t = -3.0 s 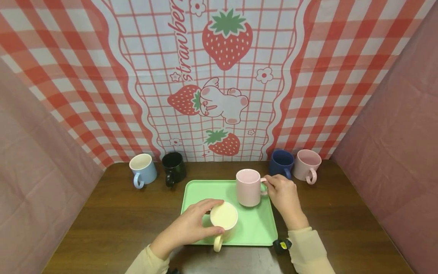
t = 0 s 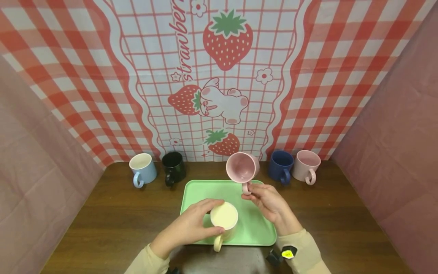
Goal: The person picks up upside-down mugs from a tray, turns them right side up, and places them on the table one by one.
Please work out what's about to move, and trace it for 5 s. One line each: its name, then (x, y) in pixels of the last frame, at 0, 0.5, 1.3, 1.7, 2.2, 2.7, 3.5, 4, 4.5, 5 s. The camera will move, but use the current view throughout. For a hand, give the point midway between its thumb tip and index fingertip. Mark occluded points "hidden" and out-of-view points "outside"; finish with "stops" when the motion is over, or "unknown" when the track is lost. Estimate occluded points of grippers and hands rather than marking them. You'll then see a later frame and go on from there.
light pink mug: (243, 168) (242, 169) (243, 169) (242, 169) (244, 167) (248, 167) (228, 159) (212, 152) (206, 156) (210, 161)
left hand: (228, 214) (235, 197) (250, 188) (252, 189) (252, 189) (252, 187) (228, 175) (212, 166) (208, 166) (211, 169)
right hand: (250, 186) (249, 188) (246, 187) (247, 188) (246, 191) (246, 193) (257, 193) (265, 203) (268, 207) (268, 208)

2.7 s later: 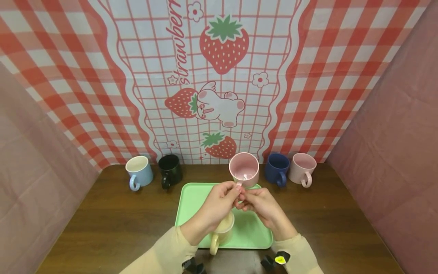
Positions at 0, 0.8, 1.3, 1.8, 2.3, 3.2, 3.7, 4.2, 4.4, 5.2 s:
light pink mug: (244, 170) (222, 161) (206, 154) (201, 158) (205, 163) stops
left hand: (248, 189) (224, 177) (208, 168) (205, 169) (208, 171) (206, 174) (206, 174) (200, 174) (199, 181) (214, 223)
right hand: (242, 195) (253, 196) (261, 205) (265, 209) stops

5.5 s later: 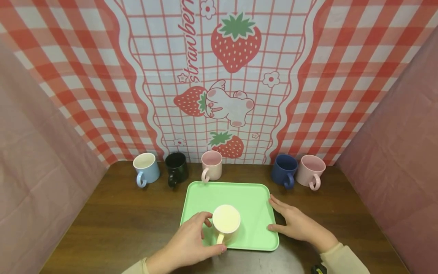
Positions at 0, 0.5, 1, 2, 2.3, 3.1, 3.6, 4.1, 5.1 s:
pale yellow mug: (226, 222) (225, 219) (225, 215) (221, 211) (220, 213) (226, 198) (222, 179) (219, 167) (223, 168)
left hand: (224, 230) (218, 226) (215, 222) (209, 202) (209, 201) (213, 181) (213, 181) (227, 182) (237, 188)

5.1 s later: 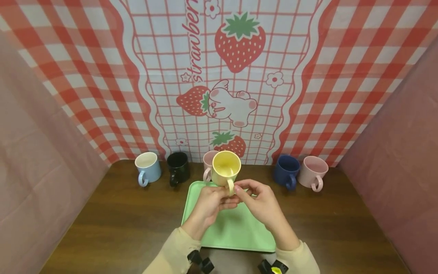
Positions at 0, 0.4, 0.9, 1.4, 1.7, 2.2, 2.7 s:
pale yellow mug: (225, 168) (228, 170) (233, 170) (233, 170) (234, 169) (236, 169) (245, 167)
left hand: (239, 188) (242, 190) (244, 191) (244, 192) (243, 192) (243, 192) (230, 193)
right hand: (237, 186) (235, 188) (237, 187) (239, 189) (239, 188) (243, 186) (253, 182)

